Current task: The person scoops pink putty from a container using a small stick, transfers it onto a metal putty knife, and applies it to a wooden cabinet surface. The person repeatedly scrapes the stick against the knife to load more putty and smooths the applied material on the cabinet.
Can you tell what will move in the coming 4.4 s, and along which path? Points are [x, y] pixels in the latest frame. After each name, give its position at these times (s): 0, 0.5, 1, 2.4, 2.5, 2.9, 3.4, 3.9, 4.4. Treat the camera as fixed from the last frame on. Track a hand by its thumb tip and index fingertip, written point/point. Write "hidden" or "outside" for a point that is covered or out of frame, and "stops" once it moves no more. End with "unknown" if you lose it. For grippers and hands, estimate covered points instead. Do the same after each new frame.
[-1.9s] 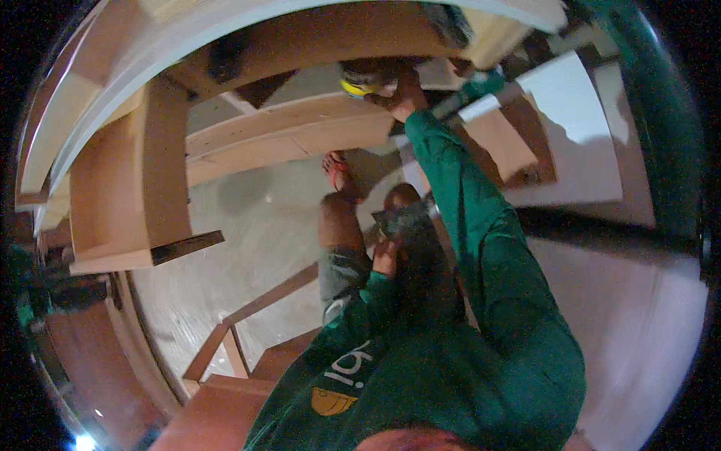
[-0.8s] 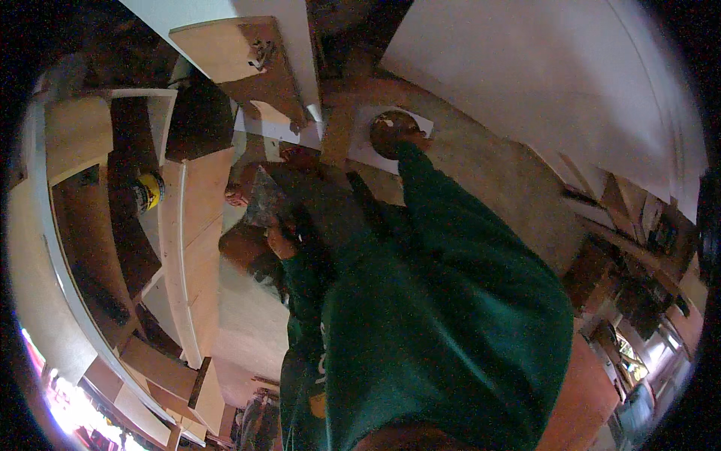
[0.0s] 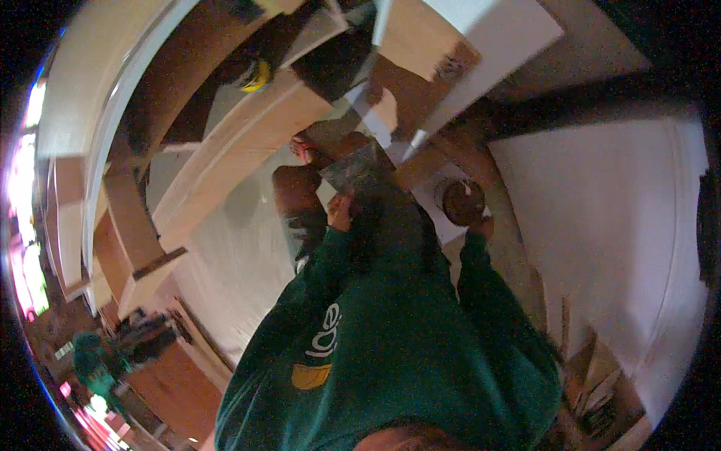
wide metal putty knife: [354, 173] [357, 173] [329, 175] [453, 199] [456, 201] hidden hidden hidden [455, 204]
round brown can lid: [463, 202] [459, 184] [419, 167] stops
left hand: [348, 192]/[353, 195] [348, 190]/[356, 189] [331, 193]/[339, 203] [397, 207]/[399, 197] [398, 209]/[401, 199] [389, 216]/[391, 203] [392, 213]/[396, 199] [398, 209]/[401, 197] [402, 209]/[405, 198]
right hand: [477, 210]/[484, 217] [475, 179]/[481, 174] [468, 203]/[477, 202] [448, 196]/[453, 186] [447, 194]/[452, 184] [441, 195]/[444, 184] [427, 189]/[431, 177] [433, 193]/[437, 179] [449, 201]/[454, 188]

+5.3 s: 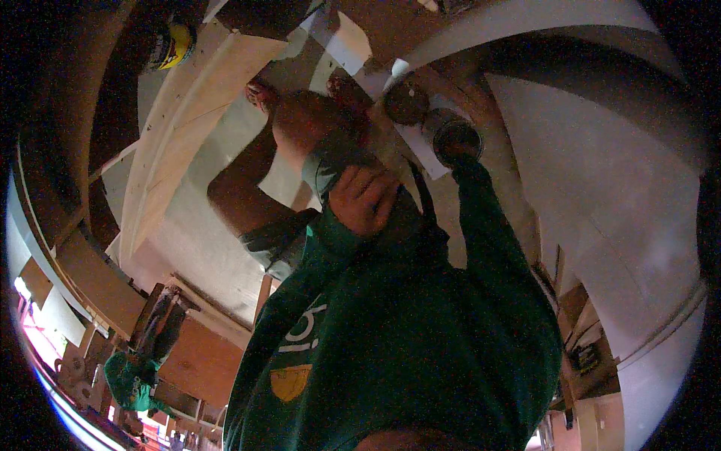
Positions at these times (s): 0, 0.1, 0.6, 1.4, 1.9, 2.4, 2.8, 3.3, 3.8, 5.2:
wide metal putty knife: hidden hidden hidden hidden [474, 170] [456, 142] [460, 142] [474, 154] [461, 138] [451, 141]

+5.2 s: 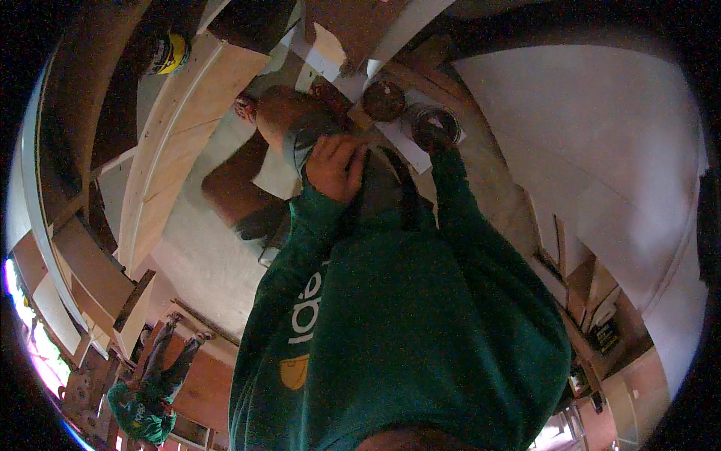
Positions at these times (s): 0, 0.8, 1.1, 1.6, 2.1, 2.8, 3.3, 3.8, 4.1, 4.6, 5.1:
wide metal putty knife: [433, 132] [448, 137] [434, 110] [282, 137] [294, 116] [278, 116] [276, 99] [278, 93] [286, 92] [256, 120] [238, 184]
round brown can lid: [384, 100] [384, 100] [384, 100] [384, 100] [384, 100] [386, 93] [401, 120] [433, 127] stops
left hand: [359, 149]/[360, 141] [355, 150]/[354, 141] [356, 152]/[354, 141] [304, 165]/[297, 143] [301, 132]/[300, 124] [291, 133]/[290, 118] [292, 113]/[286, 99] [286, 107]/[276, 122] [292, 106]/[255, 107] [271, 133]/[282, 131] [253, 199]/[239, 191]
right hand: [425, 129]/[427, 121] [460, 139]/[455, 129] [451, 117]/[440, 103] [303, 143]/[290, 131] [367, 120]/[370, 114] [366, 102]/[371, 100] [402, 147]/[405, 146] [425, 147]/[426, 147] [420, 142]/[421, 142] [396, 119]/[395, 120] [293, 106]/[298, 98]

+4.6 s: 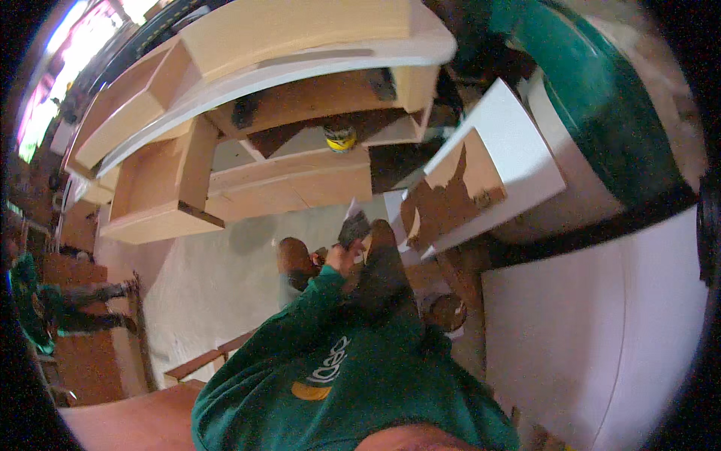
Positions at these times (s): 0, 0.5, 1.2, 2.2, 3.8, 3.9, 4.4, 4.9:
wide metal putty knife: [354, 227] [295, 253] [305, 247] [391, 222] [402, 230] [405, 222] [410, 213] [400, 212]
narrow flat metal strip: hidden hidden hidden hidden [293, 241] [289, 245] [323, 232] [361, 249]
left hand: [356, 242]/[360, 248] [295, 272]/[290, 259] [312, 254]/[311, 251] [333, 177]/[329, 172] [289, 240]/[291, 240] [292, 251]/[298, 245] [326, 258]/[314, 237] [340, 266]/[348, 249]
right hand: [430, 295]/[427, 296] [385, 237]/[389, 236] [358, 252]/[362, 240] [398, 237]/[397, 235] [405, 239]/[399, 229] [409, 239]/[394, 239] [415, 225]/[408, 218] [405, 223]/[408, 206]

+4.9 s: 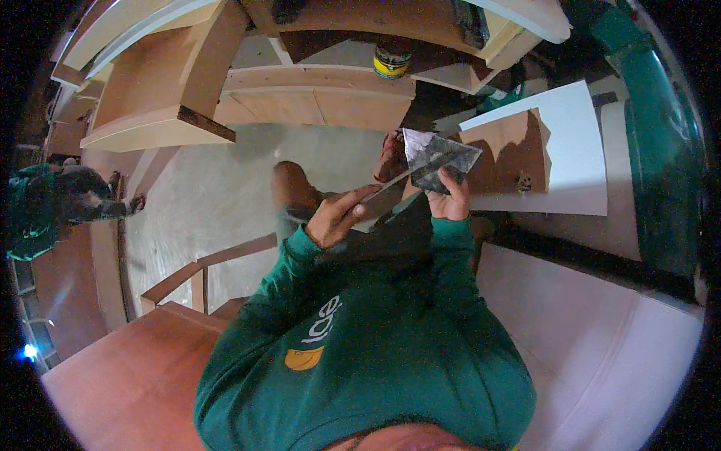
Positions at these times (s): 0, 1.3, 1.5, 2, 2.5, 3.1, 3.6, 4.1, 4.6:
wide metal putty knife: [438, 160] [461, 176] [462, 175] [470, 162] [475, 149] [429, 143] [437, 149] [420, 204] [441, 200]
narrow flat metal strip: [389, 192] [401, 172] [401, 169] [362, 108] [421, 171] [431, 164] [427, 168] [424, 178] [417, 172]
left hand: [362, 207]/[372, 187] [350, 183]/[368, 166] [351, 179]/[368, 161] [324, 140]/[334, 114] [372, 190]/[389, 166] [364, 172]/[393, 149] [358, 176]/[389, 152] [340, 175]/[381, 151] [346, 175]/[368, 149]
right hand: [441, 174]/[448, 156] [457, 185]/[465, 167] [457, 185]/[464, 167] [468, 177]/[478, 155] [479, 162]/[467, 142] [438, 162]/[428, 161] [450, 172]/[448, 175] [418, 189]/[393, 195] [436, 186]/[427, 182]

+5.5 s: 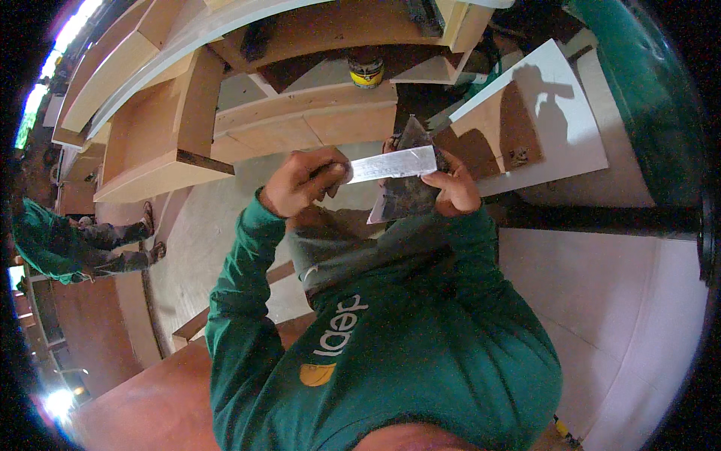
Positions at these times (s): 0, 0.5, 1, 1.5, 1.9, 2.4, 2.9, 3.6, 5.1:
wide metal putty knife: [408, 180] [416, 192] [425, 174] [435, 168] [453, 129] [468, 144] [496, 142] [484, 133] [466, 135]
narrow flat metal strip: [386, 166] [379, 174] [339, 138] [360, 150] [396, 180] [378, 152] [389, 169] [433, 193] [436, 185]
left hand: [338, 169]/[343, 175] [339, 173]/[338, 176] [302, 160]/[303, 157] [317, 171]/[323, 157] [349, 205]/[366, 171] [333, 183]/[348, 150] [347, 195]/[361, 160] [384, 218]/[392, 180] [389, 216]/[393, 176]
right hand: [422, 174]/[415, 147] [428, 180]/[421, 151] [439, 167]/[428, 138] [453, 160]/[443, 130] [471, 138]/[483, 115] [478, 156]/[503, 125] [501, 148]/[486, 121] [469, 134]/[454, 113] [470, 149]/[449, 128]

